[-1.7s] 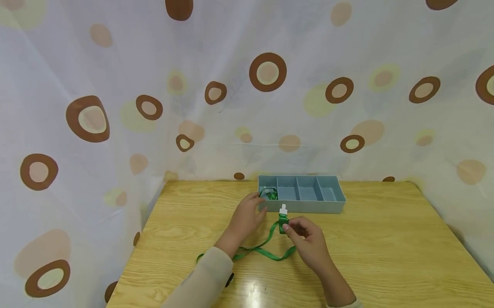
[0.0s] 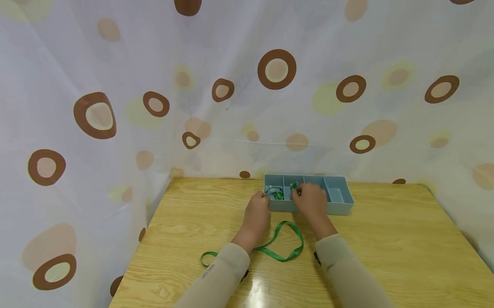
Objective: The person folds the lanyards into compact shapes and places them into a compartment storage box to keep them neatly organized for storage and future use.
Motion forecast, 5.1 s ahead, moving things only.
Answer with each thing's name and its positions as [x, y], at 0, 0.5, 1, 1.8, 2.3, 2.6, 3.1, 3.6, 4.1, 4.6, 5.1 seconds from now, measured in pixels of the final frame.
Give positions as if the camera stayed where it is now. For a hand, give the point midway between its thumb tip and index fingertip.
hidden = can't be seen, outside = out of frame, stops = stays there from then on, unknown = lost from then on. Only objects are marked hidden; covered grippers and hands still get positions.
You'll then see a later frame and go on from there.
green lanyard with white clip: [261, 248] [261, 248] [261, 248] [261, 248] [271, 254] [270, 249] [282, 237] [296, 240] [295, 247] [294, 255] [295, 253]
left hand: [273, 200] [274, 200] [275, 200] [280, 223] [277, 239] [272, 240] [263, 234] [259, 227] [272, 241] [272, 233] [272, 235]
right hand: [299, 192] [296, 195] [288, 217] [295, 226] [292, 222] [289, 214] [307, 211] [337, 202] [331, 208] [320, 216] [312, 222]

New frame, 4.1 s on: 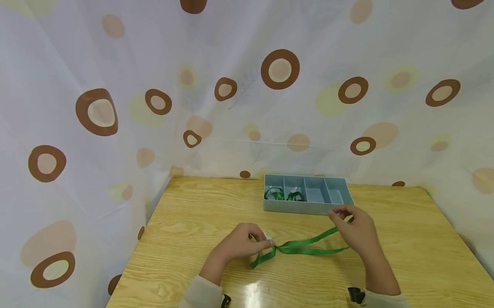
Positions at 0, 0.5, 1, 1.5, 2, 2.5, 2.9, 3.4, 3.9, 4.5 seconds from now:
green lanyard with white clip: [297, 247] [295, 255] [296, 253] [293, 245] [290, 237] [290, 234] [286, 236] [291, 239] [293, 230] [298, 223]
left hand: [272, 241] [272, 233] [272, 235] [282, 219] [287, 218] [289, 218] [291, 220] [289, 216] [282, 209] [271, 202]
right hand: [331, 209] [321, 216] [313, 222] [296, 227] [289, 226] [286, 217] [285, 220] [288, 217] [291, 222] [302, 226]

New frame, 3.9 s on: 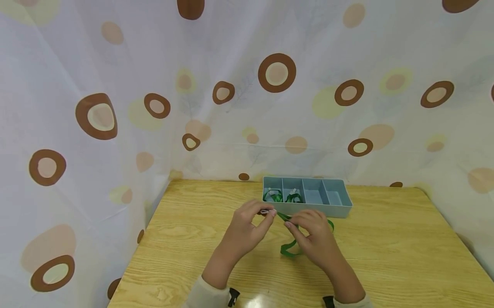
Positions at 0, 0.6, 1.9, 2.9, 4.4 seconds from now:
green lanyard with white clip: [292, 231] [296, 223] [287, 216] [284, 212] [278, 206]
left hand: [281, 210] [269, 204] [241, 193] [222, 188] [212, 188]
right hand: [290, 223] [300, 227] [324, 235] [348, 236] [356, 221]

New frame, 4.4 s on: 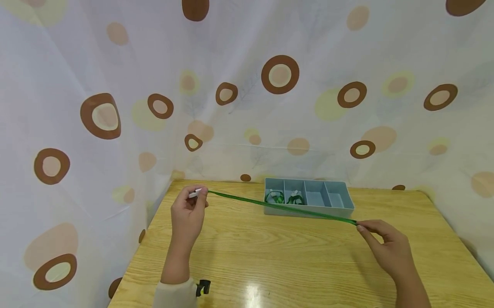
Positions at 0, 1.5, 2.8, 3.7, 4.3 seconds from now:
green lanyard with white clip: [280, 207] [287, 210] [279, 240] [272, 242] [271, 241]
left hand: [214, 189] [213, 190] [247, 201] [271, 209] [275, 209]
right hand: [359, 224] [376, 217] [325, 214] [288, 215] [283, 217]

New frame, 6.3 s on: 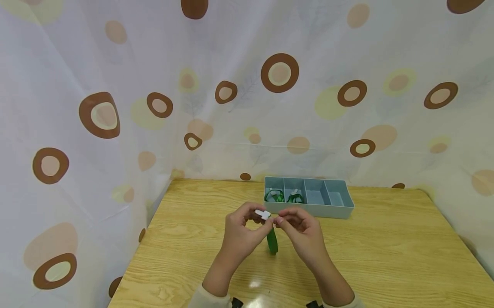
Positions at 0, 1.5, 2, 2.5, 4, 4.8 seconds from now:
green lanyard with white clip: [271, 235] [267, 226] [267, 220] [272, 218] [275, 218] [276, 222]
left hand: [275, 213] [266, 205] [252, 198] [247, 196] stops
right hand: [282, 214] [266, 232] [282, 231] [297, 230] [313, 235] [313, 243]

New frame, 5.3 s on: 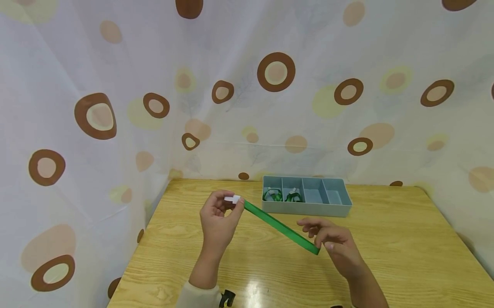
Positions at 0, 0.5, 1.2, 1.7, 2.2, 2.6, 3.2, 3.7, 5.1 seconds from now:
green lanyard with white clip: [276, 225] [276, 223] [270, 216] [272, 216] [273, 224] [273, 230] [273, 234] [271, 234] [269, 235]
left hand: [246, 196] [244, 196] [240, 197] [242, 197] [250, 201] [262, 207] [276, 219] stops
right hand: [321, 241] [321, 238] [312, 227] [314, 222] [308, 220] [298, 219] [286, 222] [284, 223] [279, 224]

